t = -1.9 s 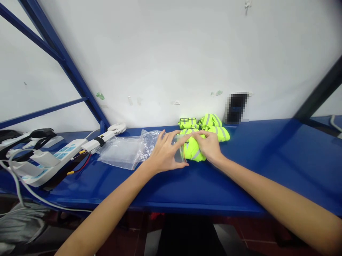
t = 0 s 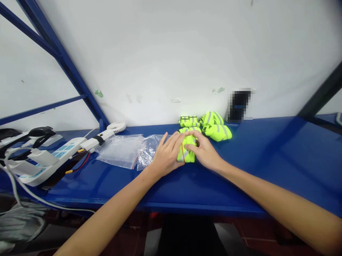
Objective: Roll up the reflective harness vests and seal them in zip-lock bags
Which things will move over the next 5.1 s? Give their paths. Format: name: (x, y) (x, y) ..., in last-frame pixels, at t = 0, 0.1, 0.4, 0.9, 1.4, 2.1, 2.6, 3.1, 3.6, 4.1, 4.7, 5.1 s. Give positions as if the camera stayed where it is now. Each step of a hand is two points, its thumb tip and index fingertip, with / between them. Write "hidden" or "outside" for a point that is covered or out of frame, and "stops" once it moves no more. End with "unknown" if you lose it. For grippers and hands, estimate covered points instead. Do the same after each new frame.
neon yellow reflective harness vest: (188, 150) (189, 151) (186, 151) (179, 146) (180, 146) (179, 149) (179, 152) (159, 151) (162, 168) (166, 167) (169, 182) (168, 181)
clear zip-lock bag: (154, 150) (154, 151) (153, 151) (146, 150) (146, 151) (149, 152) (151, 153) (154, 153) (161, 164) (167, 165) (167, 178) (166, 177)
left hand: (185, 158)/(186, 136) (186, 159)/(188, 137) (184, 159)/(188, 136) (180, 154)/(179, 131) (181, 153)/(178, 131) (186, 158)/(181, 136) (186, 158)/(188, 136) (187, 157)/(196, 142) (174, 133)/(178, 118) (177, 148)/(173, 149) (175, 161)/(173, 151) (172, 156)/(171, 153)
right hand: (186, 145)/(185, 136) (187, 147)/(187, 133) (183, 148)/(184, 133) (179, 148)/(183, 135) (179, 147)/(182, 136) (179, 151)/(178, 135) (179, 153)/(177, 143) (180, 158)/(170, 152) (175, 158)/(167, 151) (180, 153)/(189, 157) (180, 163)/(194, 163) (179, 161)/(178, 155)

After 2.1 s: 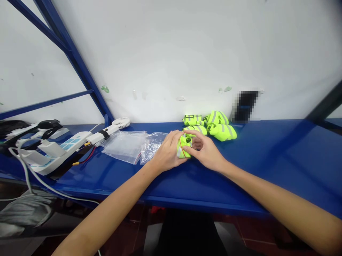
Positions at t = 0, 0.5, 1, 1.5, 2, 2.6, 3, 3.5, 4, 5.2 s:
neon yellow reflective harness vest: (184, 146) (183, 150) (164, 147) (167, 163) (169, 164) (172, 178) stops
clear zip-lock bag: (156, 147) (157, 148) (162, 148) (170, 161) (172, 163) (172, 175) (172, 175) (174, 175) stops
left hand: (190, 156)/(186, 134) (190, 156)/(193, 134) (191, 154)/(201, 140) (181, 130)/(185, 115) (181, 146)/(177, 147) (179, 159)/(177, 148) (176, 154)/(175, 151) (177, 147)/(178, 147) (181, 150)/(180, 151) (183, 152)/(182, 152)
right hand: (184, 148)/(182, 133) (183, 150)/(182, 140) (185, 155)/(175, 149) (180, 155)/(171, 148) (184, 151)/(192, 155) (183, 160)/(197, 161) (183, 158)/(182, 153) (184, 153)/(187, 161) (184, 155)/(185, 158) (182, 155)/(182, 155)

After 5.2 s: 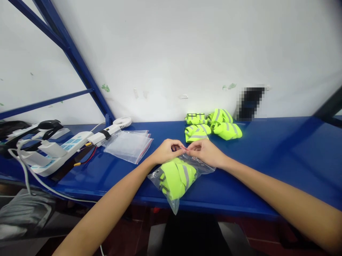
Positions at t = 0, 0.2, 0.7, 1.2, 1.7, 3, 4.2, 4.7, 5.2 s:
neon yellow reflective harness vest: (177, 178) (177, 178) (177, 179) (177, 180) (177, 179) (181, 174) (143, 122) stops
clear zip-lock bag: (180, 176) (180, 176) (180, 177) (180, 177) (179, 175) (189, 171) (146, 122) stops
neon yellow reflective harness vest: (197, 132) (197, 132) (197, 132) (197, 132) (197, 132) (197, 134) (191, 145) (188, 153) (190, 159)
left hand: (187, 151)/(185, 152) (187, 151)/(186, 152) (185, 150)/(180, 151) (183, 148)/(178, 150) (180, 147)/(177, 150) (181, 186)/(184, 159) (189, 142)/(194, 134) (190, 147)/(190, 126) (188, 136)/(187, 133)
right hand: (186, 154)/(186, 155) (187, 154)/(186, 155) (189, 154)/(193, 158) (193, 156)/(203, 157) (206, 163)/(211, 162) (211, 130)/(213, 136) (203, 145)/(192, 135) (200, 139)/(202, 140) (203, 128)/(199, 137)

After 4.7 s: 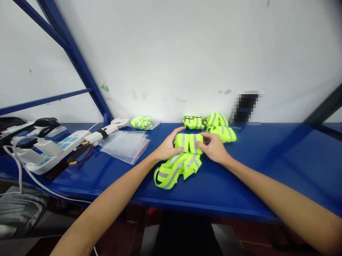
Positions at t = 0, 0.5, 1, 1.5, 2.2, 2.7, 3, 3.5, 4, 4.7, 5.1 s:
neon yellow reflective harness vest: (183, 155) (184, 161) (188, 177) (192, 178) (191, 179) (193, 184) (194, 185) (194, 185) (193, 185) stops
left hand: (185, 149)/(186, 129) (184, 138)/(183, 135) (179, 133)/(179, 132) (182, 139)/(180, 122) (181, 133)/(183, 137) (183, 138)/(186, 134) (188, 142)/(188, 135) (190, 144)/(189, 136) (190, 144)/(189, 138) (189, 146)/(188, 138) (188, 144)/(185, 137)
right hand: (196, 141)/(197, 143) (199, 131)/(194, 139) (194, 144)/(190, 128) (195, 132)/(195, 140) (191, 139)/(188, 139) (191, 140)/(190, 136) (190, 142)/(189, 137) (189, 142)/(188, 135) (189, 143)/(187, 138) (190, 145)/(194, 125) (188, 144)/(189, 136)

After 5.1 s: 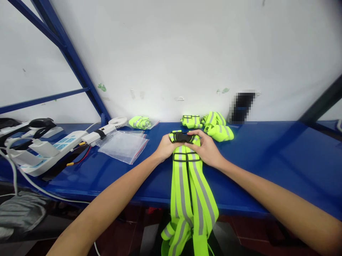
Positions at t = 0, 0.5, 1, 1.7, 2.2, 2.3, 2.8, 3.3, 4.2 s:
neon yellow reflective harness vest: (190, 183) (191, 182) (193, 182) (193, 181) (191, 180) (189, 179) (188, 179) (189, 176) (188, 176)
left hand: (187, 143)/(184, 136) (188, 139)/(178, 122) (189, 141)/(178, 121) (185, 135)/(183, 128) (184, 136)/(181, 128) (185, 136)/(181, 127) (182, 137)/(180, 132) (185, 139)/(183, 128) (185, 139)/(183, 132)
right hand: (186, 143)/(187, 135) (192, 134)/(190, 125) (193, 133)/(195, 120) (192, 135)/(188, 134) (189, 142)/(186, 130) (189, 141)/(191, 123) (194, 132)/(188, 130) (193, 140)/(195, 119) (190, 140)/(191, 127)

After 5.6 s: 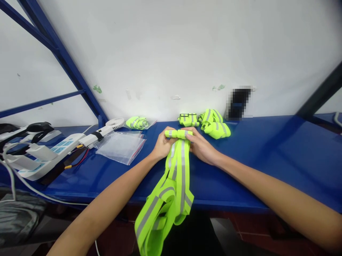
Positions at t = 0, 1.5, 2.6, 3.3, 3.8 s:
neon yellow reflective harness vest: (174, 174) (178, 161) (178, 156) (173, 154) (171, 146)
left hand: (180, 137)/(176, 134) (183, 139)/(176, 132) (179, 133)/(178, 130) (181, 139)/(176, 128) (171, 131)/(162, 120)
right hand: (185, 136)/(182, 131) (184, 142)/(186, 128) (186, 140)/(183, 130) (185, 145)/(179, 132) (183, 143)/(181, 138)

